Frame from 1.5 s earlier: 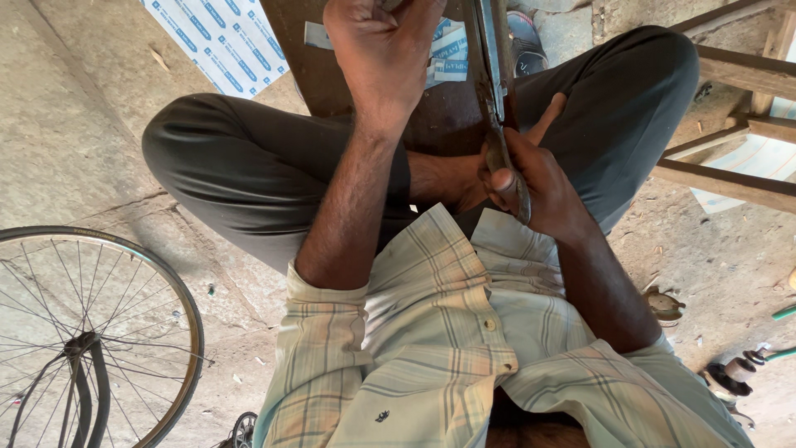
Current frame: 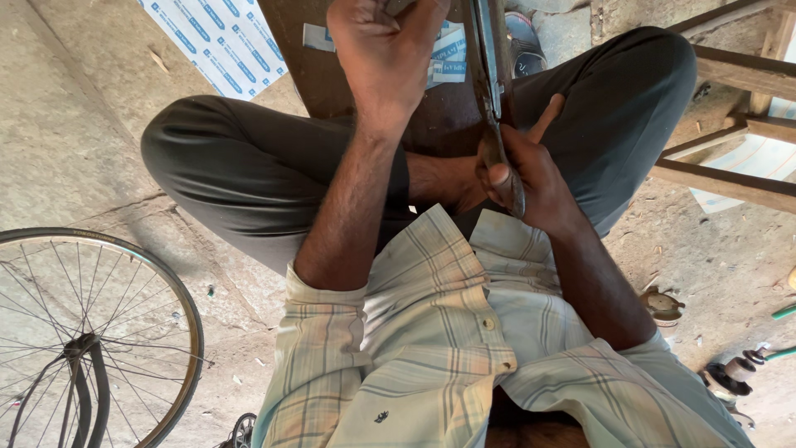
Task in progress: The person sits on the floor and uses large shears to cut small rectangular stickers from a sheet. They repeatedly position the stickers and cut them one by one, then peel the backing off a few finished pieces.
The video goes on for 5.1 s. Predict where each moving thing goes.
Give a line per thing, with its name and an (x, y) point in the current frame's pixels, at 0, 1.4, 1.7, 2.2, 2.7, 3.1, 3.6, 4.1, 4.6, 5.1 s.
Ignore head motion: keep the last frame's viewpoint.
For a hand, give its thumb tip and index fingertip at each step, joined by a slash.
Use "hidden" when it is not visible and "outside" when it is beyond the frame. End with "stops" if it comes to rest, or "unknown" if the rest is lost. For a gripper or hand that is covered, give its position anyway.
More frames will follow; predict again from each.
large metal shears: (491, 95) (500, 86) (525, 68) (517, 66) (515, 66) (510, 77) (489, 101) (491, 100) stops
small blue and white sticker: (451, 45) (451, 45) (451, 45) (451, 45) (471, 46) (457, 7) hidden hidden hidden hidden
left hand: outside outside outside (447, 53)/(433, 13) (460, 49)/(449, 44) outside/(425, 17) outside/(406, 34) outside/(416, 28) outside/(421, 27) outside/(430, 13)
right hand: (495, 171)/(488, 165) (495, 153)/(490, 153) (518, 109)/(506, 124) (516, 107)/(502, 126) (512, 109)/(500, 129) (508, 124)/(495, 138) (504, 178)/(483, 173) (500, 177)/(490, 174) stops

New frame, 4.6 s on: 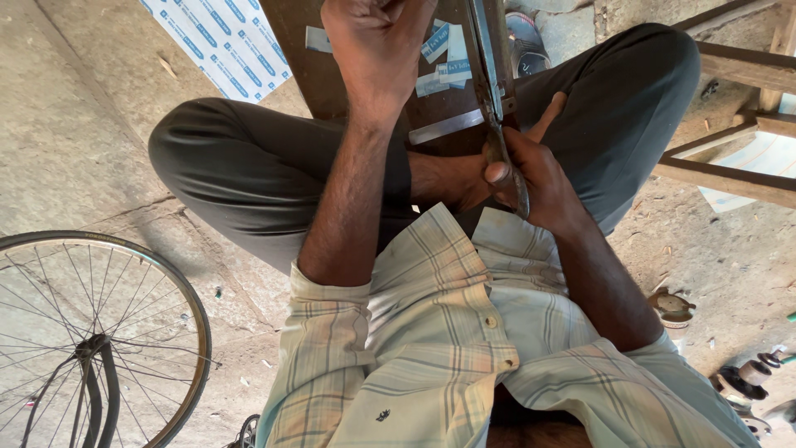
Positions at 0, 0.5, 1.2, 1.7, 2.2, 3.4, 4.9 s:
large metal shears: (490, 93) (490, 91) (497, 85) (496, 81) (489, 85) (496, 81) (517, 64)
small blue and white sticker: hidden hidden hidden hidden outside outside (387, 5)
left hand: outside/(417, 23) outside/(425, 9) outside outside outside outside (431, 40)/(426, 32)
right hand: (493, 174)/(492, 166) (493, 170)/(494, 168) (495, 162)/(495, 163) (498, 154)/(493, 155) (503, 161)/(479, 151) (481, 153)/(486, 146) (520, 113)/(501, 129)

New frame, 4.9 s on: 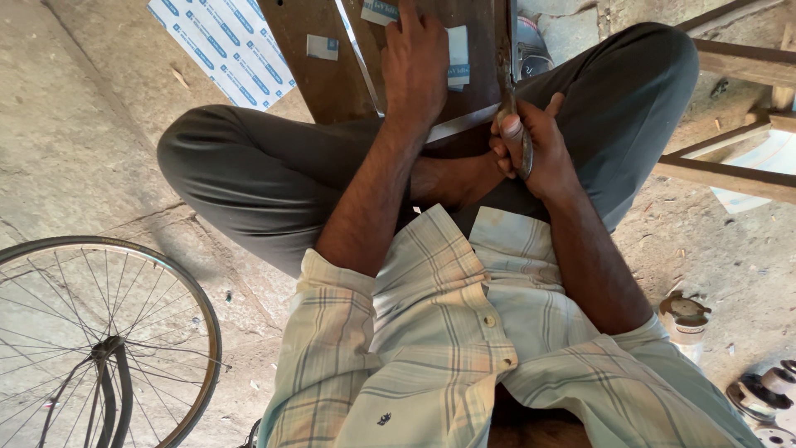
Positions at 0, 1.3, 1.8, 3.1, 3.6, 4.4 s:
large metal shears: (507, 67) (481, 94) (484, 92) (492, 88) (517, 69) (508, 68)
small blue and white sticker: hidden (385, 14) (390, 14) (456, 7) hidden hidden
left hand: (426, 46)/(421, 38) outside/(411, 23) outside/(421, 12) (440, 4)/outside outside (370, 9)/(374, 4)
right hand: (512, 114)/(496, 131) (492, 168)/(482, 165) (476, 175)/(487, 159) (492, 155)/(490, 160) (514, 113)/(503, 127) (509, 107)/(498, 129)

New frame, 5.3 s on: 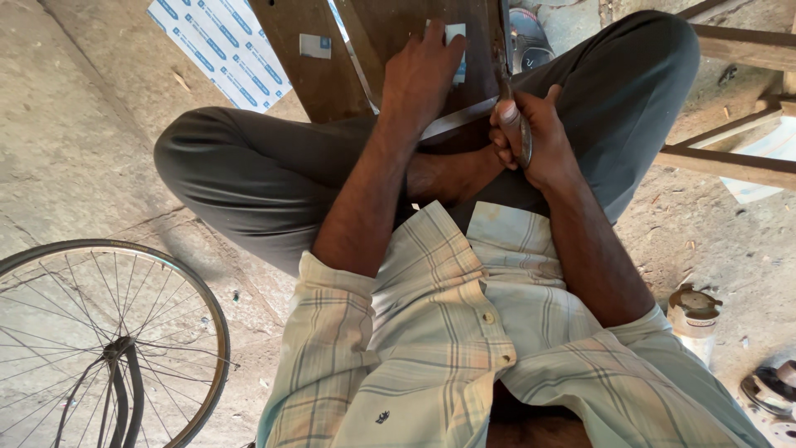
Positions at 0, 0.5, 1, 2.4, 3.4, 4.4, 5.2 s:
large metal shears: (502, 57) (503, 54) (490, 72) (478, 93) (480, 89) (483, 83) (506, 65)
small blue and white sticker: (459, 71) (442, 35) (415, 7) hidden (424, 2) (438, 3) hidden
left hand: (446, 68)/(455, 41) (454, 68)/(464, 49) outside outside outside (418, 1)/outside (423, 75)/(423, 52)
right hand: (504, 99)/(496, 123) (505, 97)/(496, 120) (495, 128)/(482, 138) (490, 168)/(488, 167) (488, 167)/(489, 165) (479, 147)/(488, 154) (505, 109)/(498, 126)

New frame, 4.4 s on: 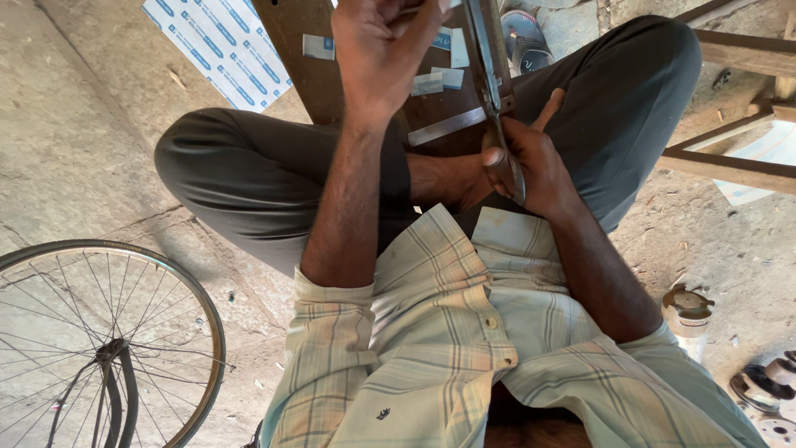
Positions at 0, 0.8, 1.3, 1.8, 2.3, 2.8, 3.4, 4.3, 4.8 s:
large metal shears: (489, 85) (511, 67) (510, 62) (496, 83) (472, 105) (474, 106) (475, 106) (477, 103) (478, 94)
small blue and white sticker: (427, 83) hidden hidden (430, 8) (425, 10) (428, 12) (429, 12) (430, 11) (444, 12)
left hand: (426, 1)/outside (425, 75)/(426, 52) (432, 86)/(430, 72) (420, 2)/outside outside/(404, 15) outside/(405, 26) outside/(410, 21) (412, 1)/(411, 9) (426, 10)/outside
right hand: (485, 149)/(492, 156) (510, 111)/(502, 128) (508, 107)/(500, 130) (505, 141)/(489, 152) (490, 178)/(473, 174) (484, 182)/(480, 177) (485, 182)/(484, 177) (484, 180)/(489, 178) (485, 170)/(486, 168)

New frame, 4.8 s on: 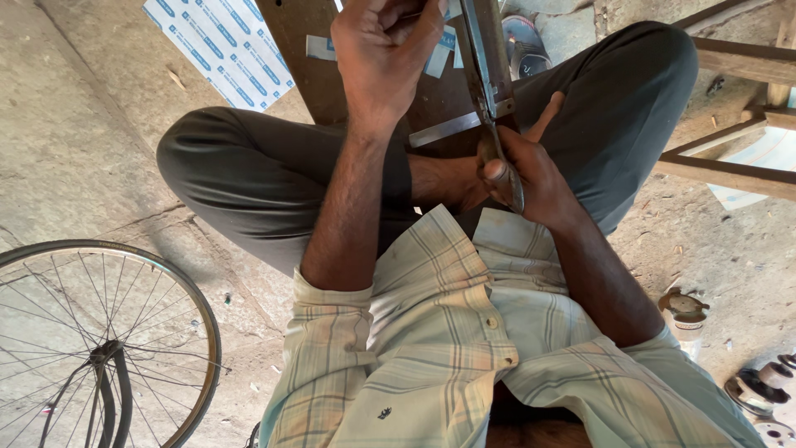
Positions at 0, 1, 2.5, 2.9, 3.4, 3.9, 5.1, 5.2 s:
large metal shears: (483, 91) (507, 76) (509, 72) (502, 72) (492, 107) (497, 112) (484, 111) (484, 111)
small blue and white sticker: (446, 37) (446, 37) (451, 40) (446, 15) (433, 22) hidden hidden hidden
left hand: (433, 6)/outside outside (461, 37)/(451, 31) (432, 0)/outside (413, 12)/outside outside/(403, 8) outside/(407, 16) (413, 1)/(406, 17)
right hand: (489, 166)/(489, 165) (510, 121)/(498, 138) (512, 114)/(497, 135) (507, 120)/(493, 140) (518, 187)/(492, 182) (522, 196)/(498, 187) (496, 194)/(493, 185) (496, 194)/(493, 184)

